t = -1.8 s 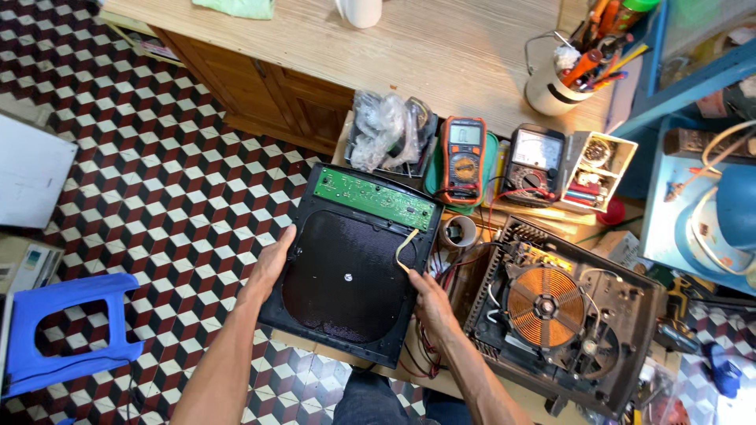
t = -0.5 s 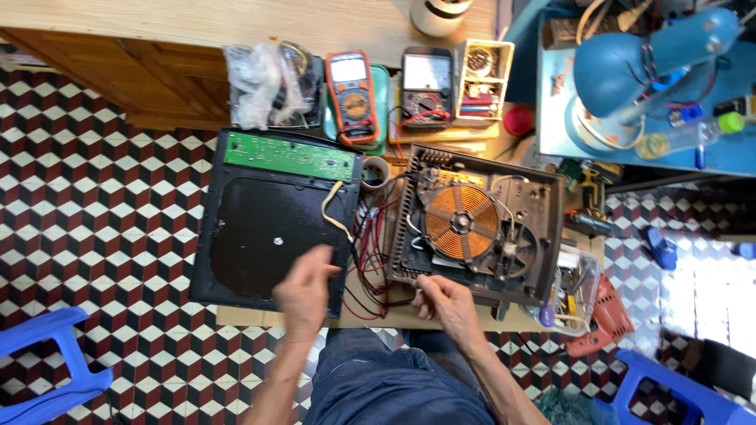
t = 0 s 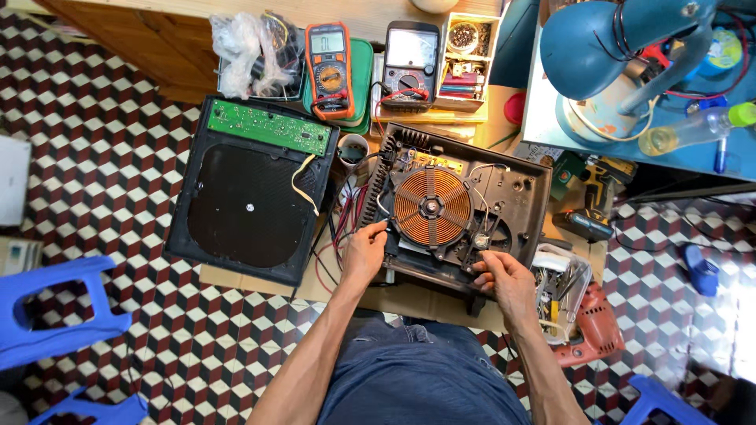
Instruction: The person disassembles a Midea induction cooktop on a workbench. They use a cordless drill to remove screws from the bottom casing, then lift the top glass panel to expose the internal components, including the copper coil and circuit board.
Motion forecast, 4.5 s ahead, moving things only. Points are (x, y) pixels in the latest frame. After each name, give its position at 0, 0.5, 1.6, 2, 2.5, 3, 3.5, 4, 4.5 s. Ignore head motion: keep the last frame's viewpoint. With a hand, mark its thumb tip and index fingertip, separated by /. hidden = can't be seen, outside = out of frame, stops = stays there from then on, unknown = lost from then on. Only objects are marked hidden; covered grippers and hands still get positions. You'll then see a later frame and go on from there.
yellow and black cordless drill: (594, 201) (594, 201) (594, 201) (594, 201) (594, 201) (594, 201) (583, 210) (618, 221) (651, 322)
left hand: (383, 233)/(382, 223) (379, 235)/(374, 219) (382, 209)/(375, 200) (371, 212)/(368, 204) (372, 221)/(364, 213) (374, 225)/(364, 210) (424, 244)/(381, 199) (384, 251)/(380, 246) (426, 268)/(422, 274)
right hand: (490, 254)/(481, 254) (507, 255)/(497, 256) (502, 271)/(491, 273) (553, 296)/(539, 295) (600, 344)/(600, 347) (592, 222)/(594, 221) (569, 201)/(573, 196) (600, 232)/(605, 229) (615, 328)/(625, 322)

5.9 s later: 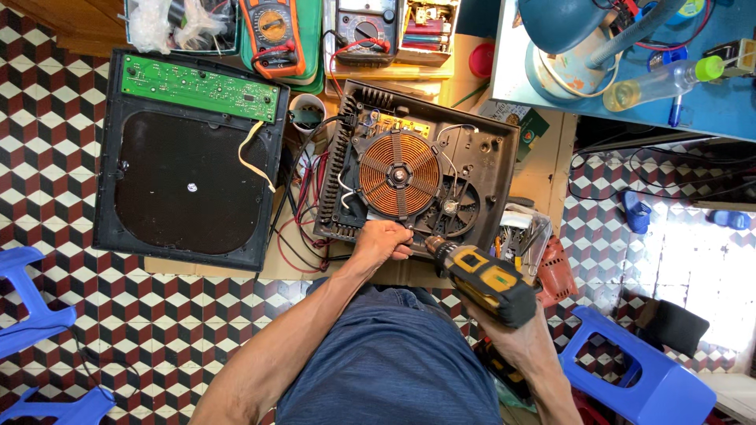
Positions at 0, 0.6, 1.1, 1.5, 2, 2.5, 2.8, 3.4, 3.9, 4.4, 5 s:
yellow and black cordless drill: (490, 289) (447, 263) (458, 271) (464, 266) (447, 136) (375, 89) (377, 95) (365, 101) (336, 77) (333, 77) (346, 96)
left hand: (408, 233)/(409, 236) (412, 231)/(413, 234) (413, 232)/(412, 223) (415, 231)/(414, 224) (417, 227)/(412, 220) (420, 227)/(407, 219) (415, 228)/(414, 223) (348, 151)/(348, 146) (352, 139)/(352, 128) (352, 134)/(352, 125) (358, 136)/(356, 137)
right hand: (465, 305)/(466, 281) (432, 279)/(449, 242) (434, 292)/(461, 245) (443, 297)/(454, 269) (438, 195)/(453, 167) (379, 156)/(397, 142) (380, 161)/(395, 146) (377, 155)/(395, 141) (355, 141)/(381, 116) (343, 139)/(374, 111) (366, 146)/(379, 99)

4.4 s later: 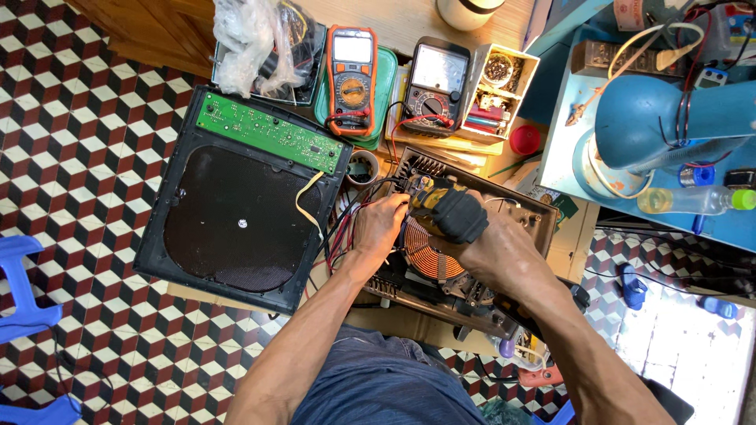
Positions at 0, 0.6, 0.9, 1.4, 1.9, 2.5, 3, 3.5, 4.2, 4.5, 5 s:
black cooktop top panel with green circuit board: (246, 204) (246, 204) (246, 204) (246, 204) (246, 204) (246, 204) (246, 204) (246, 204) (223, 218) (227, 208) (232, 209)
yellow and black cordless drill: (451, 213) (445, 223) (452, 232) (598, 371) (690, 411) (671, 387) (623, 251) (596, 220) stops
left hand: (406, 205)/(407, 196) (412, 210)/(409, 209) (409, 210)/(408, 208) (467, 228)/(464, 221) (573, 277)/(571, 273) (575, 257)/(562, 255) (563, 296)/(558, 293) (538, 292)/(535, 287) (127, 270)/(131, 270) (180, 223)/(171, 223) (112, 217)/(139, 218)
right hand: (425, 240)/(452, 211) (445, 248)/(462, 204) (442, 257)/(467, 214) (548, 361)/(543, 343) (661, 386)/(656, 376) (643, 368)/(627, 360) (619, 234)/(603, 230) (593, 236)/(600, 237) (310, 237)/(308, 242) (298, 222)/(300, 223) (306, 213)/(312, 211)

